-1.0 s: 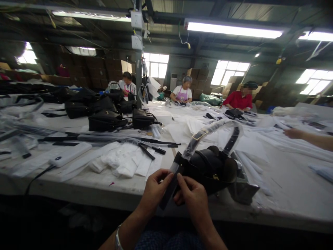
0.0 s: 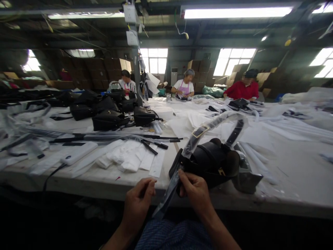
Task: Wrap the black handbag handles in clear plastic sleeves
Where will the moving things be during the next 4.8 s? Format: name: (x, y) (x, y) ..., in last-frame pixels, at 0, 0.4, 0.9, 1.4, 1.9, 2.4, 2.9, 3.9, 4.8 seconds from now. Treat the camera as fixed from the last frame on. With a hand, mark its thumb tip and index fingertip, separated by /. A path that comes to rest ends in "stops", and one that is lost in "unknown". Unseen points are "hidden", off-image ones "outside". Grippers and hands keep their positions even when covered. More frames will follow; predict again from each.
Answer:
black handbag with wrapped handle: (209, 164) (212, 162) (208, 167) (205, 166) (205, 169) (212, 162) (210, 166) (212, 167) (217, 157)
clear plastic sleeve: (168, 194) (175, 187) (178, 176) (177, 175) (177, 176) (175, 181) (177, 182) (178, 182) (176, 178)
left hand: (155, 183)/(157, 183) (183, 174)/(184, 179) (182, 174)/(180, 176) (183, 175)/(179, 177) (183, 177)/(178, 176) (180, 179)/(179, 178) (179, 180)/(180, 183) (180, 182)/(179, 194) (178, 180)/(178, 189)
right hand: (179, 170)/(180, 189) (181, 171)/(183, 188) (260, 166)/(257, 166) (265, 167)/(260, 166) (253, 189)/(251, 190) (180, 175)/(178, 182) (182, 182)/(179, 182) (195, 197)/(185, 189) (177, 176)/(176, 179)

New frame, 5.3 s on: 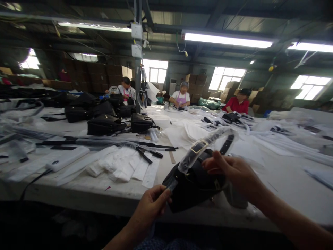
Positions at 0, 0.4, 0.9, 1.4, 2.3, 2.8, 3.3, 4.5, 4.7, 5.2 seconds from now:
black handbag with wrapped handle: (197, 182) (209, 185) (186, 170) (188, 170) (199, 166) stops
clear plastic sleeve: (170, 187) (195, 224) hidden hidden hidden hidden hidden hidden hidden hidden
clear plastic sleeve: hidden hidden hidden (151, 173) (150, 174) (156, 185) (152, 192) (147, 196) (137, 203) (133, 210)
left hand: (172, 189)/(171, 200) (166, 184)/(169, 182) (166, 184)/(162, 171) (167, 184)/(169, 194) (154, 165)/(154, 162) (158, 176)/(157, 177) (158, 177)/(156, 175) (156, 182)/(151, 184) (149, 190)/(143, 189) (145, 198)/(141, 197)
right hand: (210, 154)/(203, 165) (203, 96)/(198, 112) (200, 102)/(204, 104) (191, 164)/(193, 173) (171, 179)/(164, 185) (170, 177)/(164, 177) (169, 179)/(164, 177) (168, 179)/(163, 179) (171, 176)/(166, 175) (170, 171)/(167, 169)

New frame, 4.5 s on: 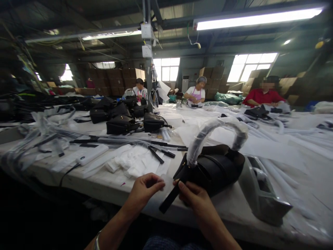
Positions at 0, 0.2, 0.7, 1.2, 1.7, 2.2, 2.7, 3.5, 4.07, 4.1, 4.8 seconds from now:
clear plastic sleeve: (157, 197) (147, 203) (143, 209) (142, 210) (158, 206) (178, 183) (176, 183) (174, 186) (179, 182) (179, 181) (181, 175)
left hand: (166, 183)/(162, 185) (160, 191)/(154, 189) (156, 198)/(152, 197) (156, 198)/(152, 196) (171, 183)/(171, 187) (186, 162)/(187, 164) (181, 171)/(181, 172) (180, 170)/(180, 173) (184, 167)/(185, 169) (185, 167)/(185, 170) (180, 176)/(182, 175)
right hand: (179, 182)/(174, 181) (182, 179)/(177, 177) (181, 173)/(179, 171) (181, 174)/(178, 172) (183, 178)/(177, 175) (186, 175)/(181, 173) (185, 171)/(181, 175) (183, 168)/(180, 174) (197, 166)/(195, 158) (199, 167)/(197, 158) (185, 171)/(184, 185)

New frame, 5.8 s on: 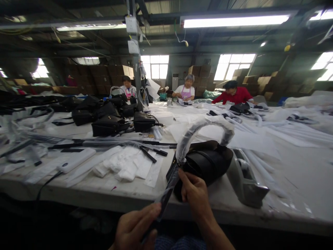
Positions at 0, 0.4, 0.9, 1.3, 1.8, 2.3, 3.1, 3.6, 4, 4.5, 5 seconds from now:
black handbag with wrapped handle: (204, 164) (204, 164) (206, 164) (201, 168) (200, 170) (200, 169) (205, 162) (205, 165) (207, 167) (206, 168) (203, 164)
clear plastic sleeve: (165, 197) (169, 193) (173, 178) (172, 175) (174, 174) (171, 175) (173, 178) (169, 192) (166, 198) (164, 210) (162, 208)
left hand: (152, 221)/(158, 206) (175, 191)/(176, 199) (177, 174)/(175, 175) (178, 175)/(175, 173) (180, 176)/(175, 174) (180, 175)/(175, 174) (178, 178)/(176, 176) (177, 180)/(174, 189) (178, 182)/(176, 193) (180, 188)/(177, 199) (174, 183)/(172, 191)
right hand: (179, 170)/(180, 186) (179, 171)/(183, 190) (178, 170)/(178, 184) (230, 174)/(227, 171) (264, 175)/(257, 177) (263, 203)/(262, 203) (177, 173)/(179, 187) (180, 182)/(176, 190) (178, 181)/(175, 190) (178, 183)/(174, 186) (186, 178)/(175, 180)

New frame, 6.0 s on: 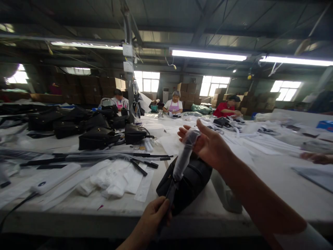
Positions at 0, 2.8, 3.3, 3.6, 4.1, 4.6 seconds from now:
black handbag: (136, 135) (132, 125) (151, 119) (166, 165) (177, 171) (171, 170)
right hand: (195, 121)/(185, 127) (138, 120)/(139, 120) (154, 114)/(159, 119) (166, 165)/(169, 167) (190, 149)/(187, 151) (185, 161)/(180, 156)

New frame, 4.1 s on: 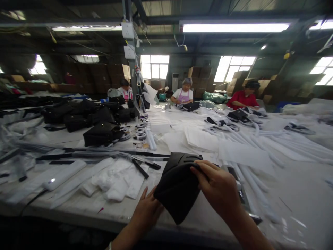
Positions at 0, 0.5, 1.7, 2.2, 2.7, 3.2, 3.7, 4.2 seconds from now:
black handbag: (178, 186) (168, 190) (182, 187) stops
long black strap in plastic sleeve: hidden hidden (131, 151) (145, 145) (166, 137) (200, 158) (199, 158) (208, 159)
left hand: (159, 203)/(165, 192) (155, 181)/(157, 168) (137, 150)/(137, 146) unknown
right hand: (194, 167)/(191, 168) (187, 183)/(181, 176) unknown

